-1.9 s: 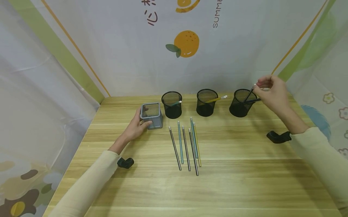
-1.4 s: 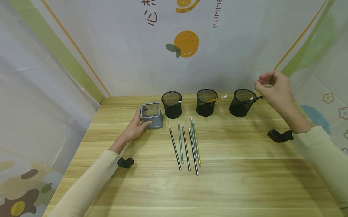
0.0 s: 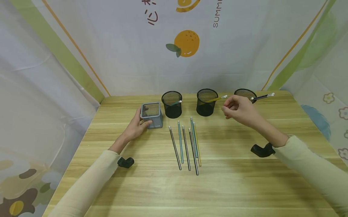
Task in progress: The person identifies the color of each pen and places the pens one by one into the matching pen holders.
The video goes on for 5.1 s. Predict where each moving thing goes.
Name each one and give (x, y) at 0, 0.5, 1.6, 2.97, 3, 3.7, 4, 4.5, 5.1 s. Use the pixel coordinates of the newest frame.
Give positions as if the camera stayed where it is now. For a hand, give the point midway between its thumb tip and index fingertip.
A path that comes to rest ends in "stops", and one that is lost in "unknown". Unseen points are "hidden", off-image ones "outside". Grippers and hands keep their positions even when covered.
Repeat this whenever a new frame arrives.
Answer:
yellow pencil with white eraser: (197, 145) (197, 145) (197, 145) (210, 143) (211, 143) (218, 144) (220, 141) (222, 134) (219, 126)
right hand: (221, 109) (210, 122) (195, 132) (203, 133) (203, 133) (208, 132) (212, 128) (217, 122) (217, 115)

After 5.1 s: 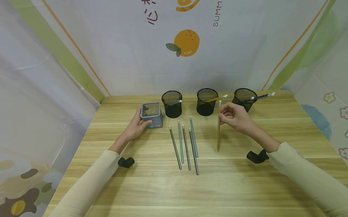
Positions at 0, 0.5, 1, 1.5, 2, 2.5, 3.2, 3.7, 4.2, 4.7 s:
yellow pencil with white eraser: (219, 126) (218, 122) (220, 114) (222, 102) (222, 92) (222, 87) (229, 83) (221, 90) (215, 99) (215, 99)
right hand: (217, 115) (219, 112) (222, 106) (225, 96) (225, 87) (224, 81) (233, 76) (224, 83) stops

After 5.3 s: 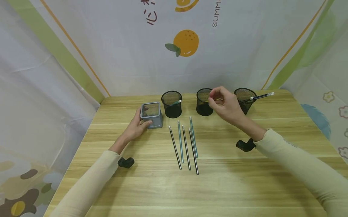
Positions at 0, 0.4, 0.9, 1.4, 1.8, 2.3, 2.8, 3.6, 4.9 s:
teal pencil with white eraser: (194, 137) (194, 137) (194, 137) (194, 137) (194, 138) (197, 137) (199, 137) (205, 135) (203, 115)
right hand: (207, 98) (197, 109) (192, 123) (191, 126) (190, 125) (190, 125) (194, 127) (197, 123) (200, 104)

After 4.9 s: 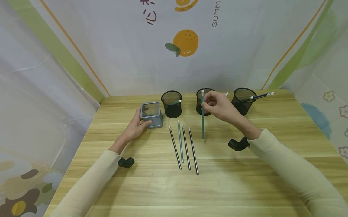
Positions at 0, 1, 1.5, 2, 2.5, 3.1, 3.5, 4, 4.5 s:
teal pencil with white eraser: (203, 115) (200, 84) (197, 77) (189, 87) (182, 95) (175, 103) stops
right hand: (200, 104) (203, 76) (201, 70) (191, 79) (184, 90) (183, 94) (188, 91) (192, 91) (195, 96)

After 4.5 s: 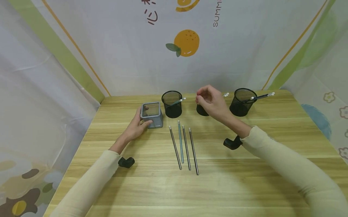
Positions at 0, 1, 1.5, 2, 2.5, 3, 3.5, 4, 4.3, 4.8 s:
black pencil with white eraser: (194, 151) (194, 151) (194, 151) (194, 151) (194, 151) (194, 151) (195, 152) (198, 152) (199, 151) (201, 149)
right hand: (196, 96) (197, 106) (197, 114) (196, 121) (195, 131) (189, 137) (190, 139) (191, 141) (191, 140) (191, 138)

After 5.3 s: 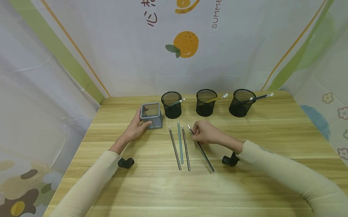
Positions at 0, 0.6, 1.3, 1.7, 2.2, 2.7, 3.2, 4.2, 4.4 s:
black pencil with white eraser: (201, 148) (199, 140) (191, 128) (188, 121) (184, 115) (180, 109) (174, 103) (162, 107) (160, 110)
right hand: (191, 137) (191, 129) (188, 119) (187, 113) (184, 107) (181, 103) (176, 98) (162, 101) (161, 104)

